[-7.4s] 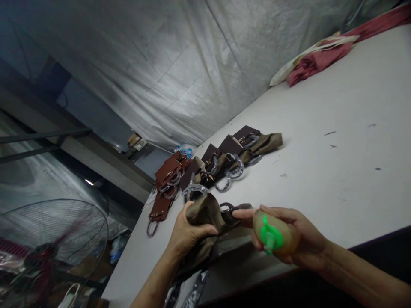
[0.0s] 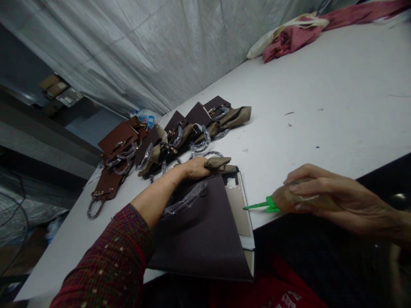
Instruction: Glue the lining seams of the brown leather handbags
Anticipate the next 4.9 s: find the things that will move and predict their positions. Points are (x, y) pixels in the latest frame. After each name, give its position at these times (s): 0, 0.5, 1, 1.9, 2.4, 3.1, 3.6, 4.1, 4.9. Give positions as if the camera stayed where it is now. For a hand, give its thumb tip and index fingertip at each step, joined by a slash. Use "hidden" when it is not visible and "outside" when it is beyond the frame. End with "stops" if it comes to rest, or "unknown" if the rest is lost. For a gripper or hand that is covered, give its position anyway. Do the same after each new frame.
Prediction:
glue bottle with green nozzle: (294, 201) (295, 216) (298, 217) (284, 179) (281, 181) (289, 196) (287, 199) (286, 194) (290, 204)
dark brown leather handbag with olive lining: (202, 225) (201, 223) (199, 221) (196, 198) (197, 200) (198, 220) (198, 229) (198, 233) (199, 238)
right hand: (301, 210)/(294, 201) (304, 228)/(292, 218) (295, 223)/(285, 216) (279, 179)/(276, 175) (276, 177)/(274, 174) (283, 192)/(278, 188) (287, 202)/(281, 196) (287, 203)/(279, 196) (289, 210)/(280, 203)

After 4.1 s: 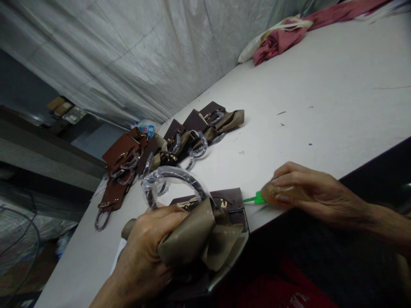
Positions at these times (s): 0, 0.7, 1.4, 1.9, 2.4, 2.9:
glue bottle with green nozzle: (279, 194) (284, 204) (288, 210) (291, 214) (293, 218) (295, 221)
dark brown leather handbag with olive lining: (196, 237) (197, 242) (201, 250) stops
left hand: (190, 238)/(196, 242) (190, 246)/(199, 242) (192, 256)/(207, 252) (190, 259)/(203, 253) (190, 268)/(204, 259) (190, 264)/(202, 262)

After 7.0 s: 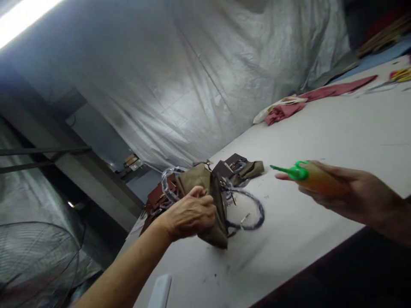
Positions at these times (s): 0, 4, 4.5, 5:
glue bottle with green nozzle: (316, 180) (310, 215) (286, 209) (292, 220)
dark brown leather handbag with olive lining: (207, 204) (242, 282) (245, 287) (246, 288)
left hand: (213, 220)/(207, 221) (243, 224)/(244, 223) (249, 223)/(245, 225) (249, 224)/(244, 225)
right hand: (309, 166)/(297, 167) (302, 207)/(298, 204) (278, 206)/(280, 205) (282, 215)/(283, 213)

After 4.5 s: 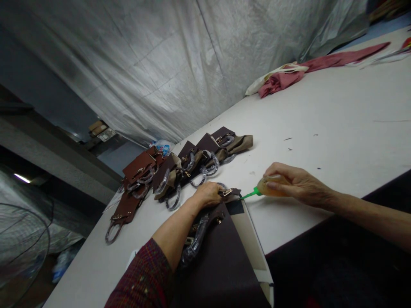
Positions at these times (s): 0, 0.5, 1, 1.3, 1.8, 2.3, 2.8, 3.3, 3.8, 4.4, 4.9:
glue bottle with green nozzle: (274, 187) (279, 198) (283, 204) (294, 223) (303, 235) (313, 247) (318, 255) (291, 222) (293, 225) (304, 252) (309, 257)
dark brown leather handbag with olive lining: (220, 257) (221, 258) (218, 262) (218, 264) (217, 262) (218, 261) (217, 273) (207, 228) (210, 249) (210, 261) (213, 265)
left hand: (230, 199)/(226, 200) (230, 199)/(225, 201) (228, 200)/(225, 200) (231, 200)/(224, 201) (233, 200)/(224, 202) (231, 199)/(223, 202) (216, 199)/(219, 200) (192, 189)/(193, 190) (190, 219)/(197, 216) (194, 235)/(202, 223) (197, 234)/(203, 222)
right hand: (266, 184)/(267, 182) (270, 193)/(269, 190) (280, 205)/(275, 202) (290, 222)/(285, 218) (301, 233)/(291, 225) (312, 247)/(300, 236) (306, 247)/(301, 247) (286, 224)/(282, 216) (285, 220)/(281, 216) (297, 244)/(289, 236) (310, 256)/(298, 248)

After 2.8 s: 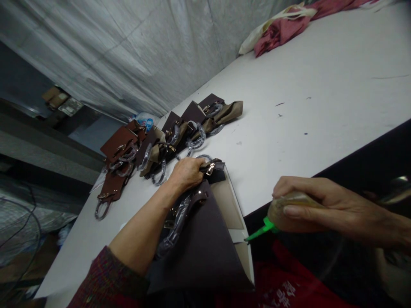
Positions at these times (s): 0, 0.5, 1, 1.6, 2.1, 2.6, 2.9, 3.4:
glue bottle with green nozzle: (292, 214) (271, 187) (273, 190) (280, 212) (284, 217) (285, 221) (268, 187) (266, 183)
dark brown leather handbag with olive lining: (200, 235) (188, 200) (189, 220) (187, 232) (191, 235) (188, 230) (185, 214) (188, 223)
left hand: (201, 171)/(204, 173) (170, 163)/(172, 164) (167, 194)/(175, 190) (171, 209)/(180, 197) (175, 208)/(181, 195) (164, 199)/(166, 192) (161, 198)/(163, 201) (170, 234)/(182, 223)
right hand: (283, 208)/(277, 208) (267, 189)/(263, 183) (266, 186)/(263, 182) (275, 206)/(268, 200) (285, 216)/(275, 209) (287, 220)/(274, 211) (271, 192)/(262, 184) (262, 180)/(257, 175)

